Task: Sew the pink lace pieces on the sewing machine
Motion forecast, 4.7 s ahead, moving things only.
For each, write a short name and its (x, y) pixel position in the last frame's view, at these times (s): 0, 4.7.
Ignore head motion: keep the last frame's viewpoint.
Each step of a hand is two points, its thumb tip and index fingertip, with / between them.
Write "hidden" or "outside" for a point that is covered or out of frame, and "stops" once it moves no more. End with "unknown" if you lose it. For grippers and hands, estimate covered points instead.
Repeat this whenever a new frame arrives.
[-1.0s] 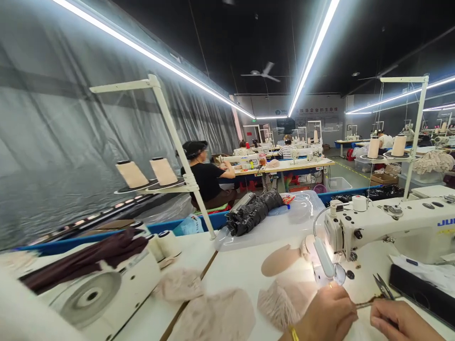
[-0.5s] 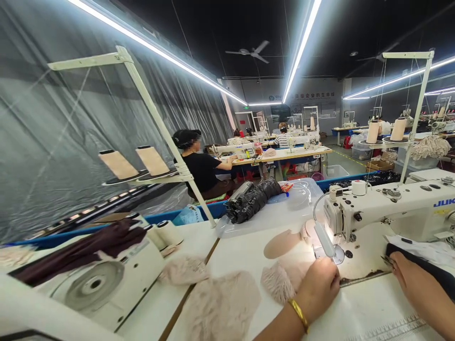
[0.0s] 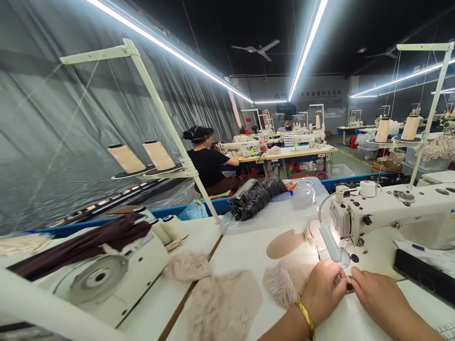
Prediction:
left hand: (340, 281)/(339, 287) (304, 257)/(310, 260)

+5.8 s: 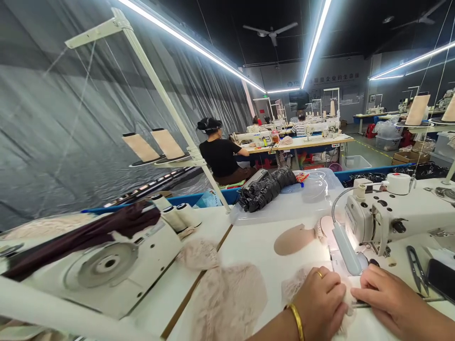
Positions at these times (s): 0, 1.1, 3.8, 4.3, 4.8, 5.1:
pink lace piece: (313, 282) (328, 266) outside outside (368, 337) (358, 292)
left hand: (345, 307)/(343, 300) (351, 282)/(348, 277) (329, 330)/(343, 322) (339, 335)/(352, 324) outside (345, 328)/(351, 329)
right hand: (372, 300)/(357, 306) (373, 279)/(353, 274) unknown

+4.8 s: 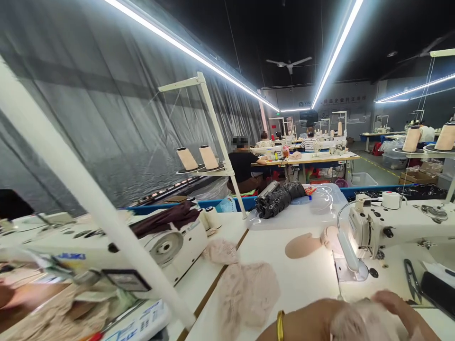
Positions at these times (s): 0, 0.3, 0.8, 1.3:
pink lace piece: (363, 322) (358, 296) (358, 296) (357, 301)
left hand: outside/(366, 340) (346, 325)/(351, 327) (352, 327)/(349, 320) (346, 319)/(351, 317)

